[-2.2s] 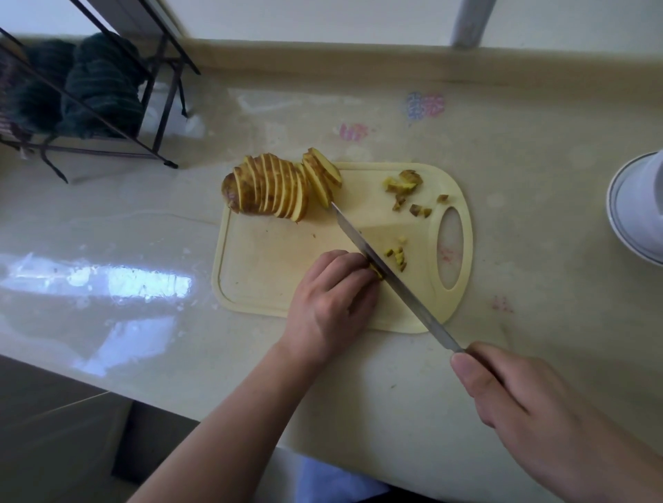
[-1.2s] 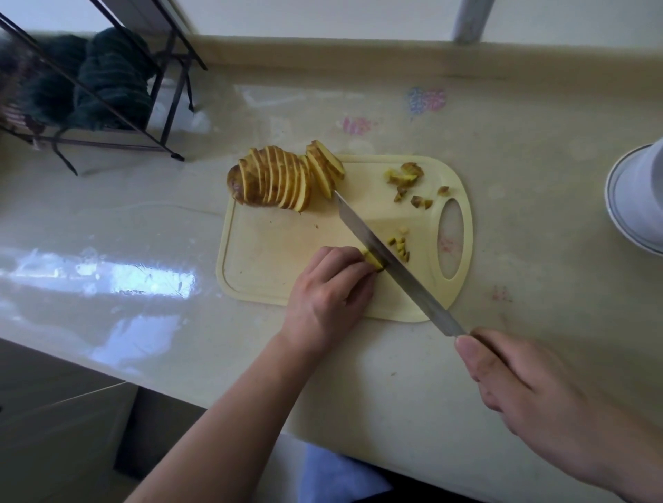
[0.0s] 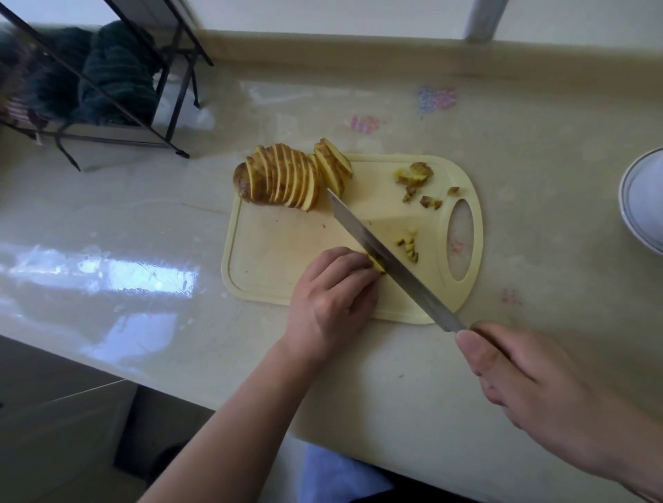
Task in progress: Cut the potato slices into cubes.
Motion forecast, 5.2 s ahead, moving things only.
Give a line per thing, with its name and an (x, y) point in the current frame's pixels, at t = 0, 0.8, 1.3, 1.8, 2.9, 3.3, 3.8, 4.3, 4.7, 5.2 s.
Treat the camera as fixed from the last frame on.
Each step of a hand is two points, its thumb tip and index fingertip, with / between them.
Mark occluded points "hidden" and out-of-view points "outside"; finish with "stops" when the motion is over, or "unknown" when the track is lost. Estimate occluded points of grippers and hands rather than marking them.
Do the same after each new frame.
steel cleaver with wooden handle: (407, 280) (403, 288) (404, 283) (402, 297) (407, 280) (450, 237) (446, 248) (447, 257) (448, 249) (450, 288)
small bunch of potato strips: (376, 264) (372, 266) (370, 267) hidden (381, 256) (420, 207) (405, 211) (426, 209) (416, 201) (410, 207)
left hand: (371, 273)/(369, 268) (365, 273)/(367, 269) (362, 284)/(363, 279) (365, 283)/(365, 280) (369, 278)/(363, 266) (409, 237)/(405, 237) (392, 241)/(377, 243) (433, 239)/(416, 206) (461, 248)/(432, 220) (361, 179)/(338, 144)
right hand: (467, 338)/(481, 365) (451, 334)/(463, 361) (462, 336)/(482, 367) (461, 356)/(484, 380) (475, 333)/(503, 353) (541, 298)/(554, 308) (498, 302)/(530, 299) (494, 304)/(494, 278) (492, 310)/(495, 280) (515, 336)/(533, 329)

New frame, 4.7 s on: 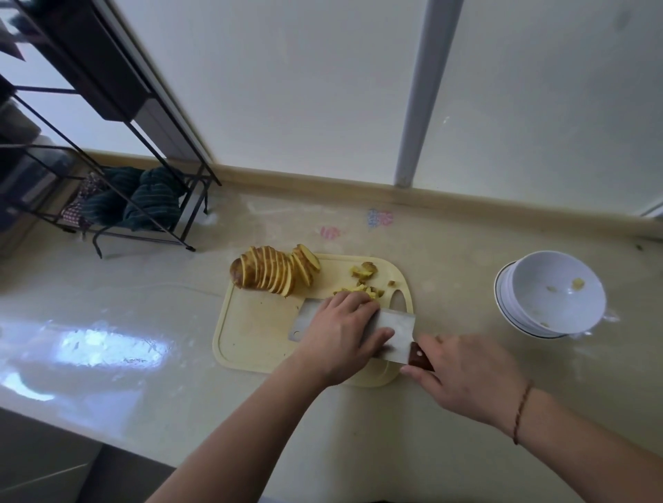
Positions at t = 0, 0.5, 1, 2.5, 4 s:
steel cleaver with wooden handle: (381, 328) (383, 356) (377, 369) (346, 364) (344, 376)
potato slice stack: (309, 258) (314, 264) (314, 255) (329, 336) (327, 340)
left hand: (391, 326)/(376, 304) (325, 273)/(310, 247) (304, 258)/(312, 239) (329, 356)/(332, 345) (329, 354)/(330, 347)
right hand: (406, 371)/(416, 350) (421, 389)/(442, 386) (418, 429)/(431, 406) (365, 417)/(389, 444) (364, 428)/(381, 453)

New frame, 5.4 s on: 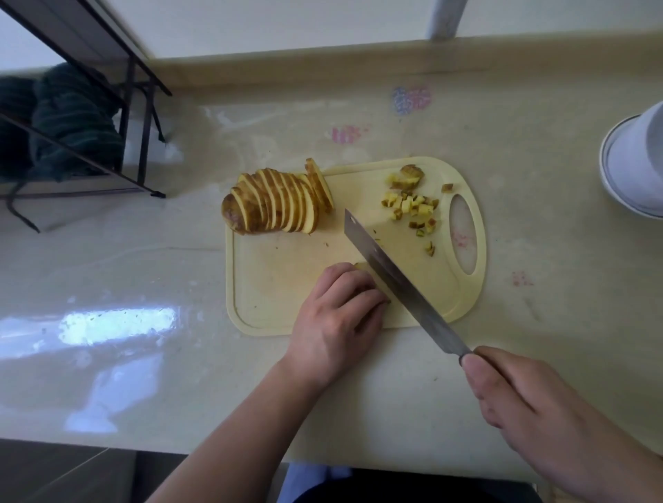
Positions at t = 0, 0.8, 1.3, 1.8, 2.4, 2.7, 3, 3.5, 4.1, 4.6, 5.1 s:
steel cleaver with wooden handle: (414, 300) (394, 293) (402, 317) (386, 299) (402, 326) (419, 338) (423, 347) (508, 454) (540, 392) (476, 330) (473, 330)
potato slice stack: (371, 278) (367, 286) (364, 287) (374, 292) (390, 300) (393, 297) (397, 302) (389, 304) (382, 302) stops
left hand: (378, 295)/(375, 291) (372, 296)/(370, 290) (365, 296)/(362, 292) (365, 296)/(365, 291) (320, 301)/(329, 297) (393, 297)/(394, 275) (395, 292)/(391, 288) (371, 297)/(373, 290) (367, 316)/(363, 308) (374, 280)/(379, 266) (371, 308)/(370, 292)
right hand: (469, 360)/(485, 389) (445, 345)/(468, 379) (460, 380)/(484, 404) (439, 356)/(458, 382) (468, 385)/(486, 404) (444, 384)/(460, 378) (448, 391)/(464, 384) outside/(585, 481) (622, 475)/(635, 499) (566, 429)/(545, 421) (559, 423)/(544, 420)

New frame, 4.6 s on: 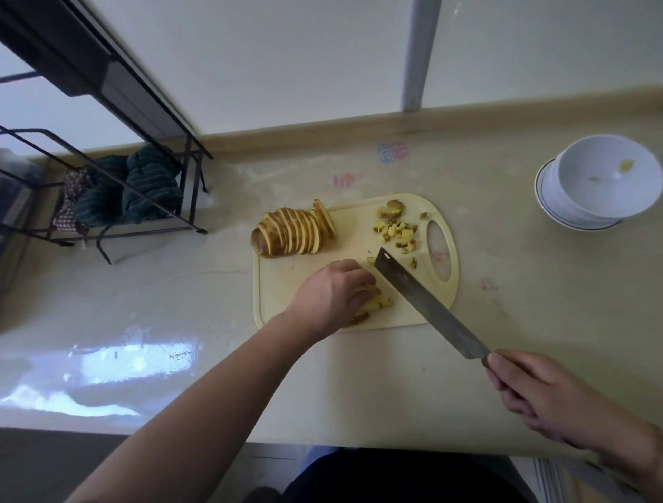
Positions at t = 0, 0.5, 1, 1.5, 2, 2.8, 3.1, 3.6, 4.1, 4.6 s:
steel cleaver with wooden handle: (440, 316) (439, 317) (439, 316) (437, 314) (437, 315) (434, 318) (405, 324) (406, 309) (404, 312) (400, 308)
potato slice stack: (371, 306) (373, 305) (377, 298) (364, 301) (373, 300) (369, 299) stops
left hand: (368, 289)/(372, 279) (367, 311)/(366, 299) (368, 285)/(369, 277) (352, 327)/(345, 311) (371, 314)/(368, 309) (370, 313)/(360, 280) (373, 309)/(358, 282) (376, 302)/(358, 279) (374, 297)/(365, 276) (374, 296)/(369, 282)
right hand: (492, 370)/(503, 389) (490, 368)/(503, 389) (489, 365)/(501, 388) (486, 363)/(498, 388) (483, 362)/(498, 388) (477, 364)/(498, 391) (432, 380)/(435, 407) (440, 344)/(456, 380) (454, 361)/(449, 386) (436, 344)/(445, 373)

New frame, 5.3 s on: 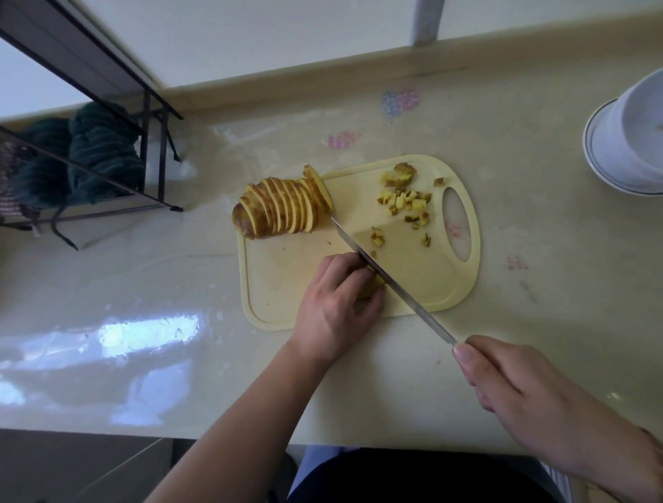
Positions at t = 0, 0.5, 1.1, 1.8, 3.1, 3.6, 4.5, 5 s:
steel cleaver with wooden handle: (406, 297) (395, 284) (401, 297) (406, 287) (402, 288) (394, 309) (389, 299) (390, 313)
potato slice stack: (372, 283) (371, 286) (372, 285) (368, 293) (362, 296) (364, 291) (361, 287) (361, 286)
left hand: (373, 283)/(366, 270) (374, 282)/(367, 271) (370, 286)/(362, 279) (371, 288)/(364, 281) (367, 287)/(360, 284) (361, 292)/(356, 288) stops
right hand: (463, 348)/(488, 379) (450, 328)/(475, 365) (458, 345)/(488, 374) (463, 325)/(489, 362) (457, 331)/(486, 363) (449, 362)/(479, 384) (443, 345)/(477, 372) (448, 359)/(474, 380)

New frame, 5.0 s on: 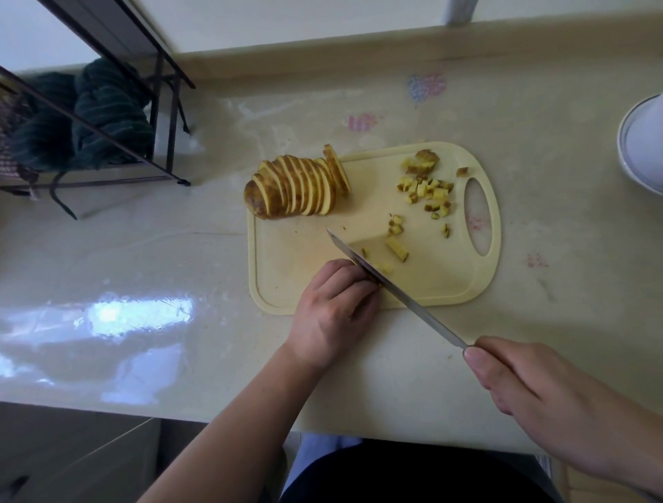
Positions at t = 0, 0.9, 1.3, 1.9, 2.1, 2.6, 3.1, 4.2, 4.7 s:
steel cleaver with wooden handle: (409, 302) (392, 291) (382, 280) (437, 234) (449, 203) (448, 219) (449, 249) (441, 255) (441, 262)
potato slice stack: (375, 274) hidden hidden hidden hidden (433, 202) (428, 219) (435, 200) (425, 207)
left hand: (371, 281)/(367, 279) (367, 282)/(362, 283) (367, 282)/(364, 282) (376, 275)/(373, 273) (375, 267)/(375, 266) (401, 239)/(413, 228) (382, 259)/(385, 253) (462, 209)/(423, 184) (430, 217)/(396, 159)
right hand: (474, 352)/(493, 375) (455, 338)/(486, 365) (441, 317)/(471, 349) (508, 251)/(529, 282) (510, 207)/(541, 244) (524, 237)/(546, 253) (524, 282)/(517, 260) (504, 288)/(488, 248) (524, 293)/(518, 259)

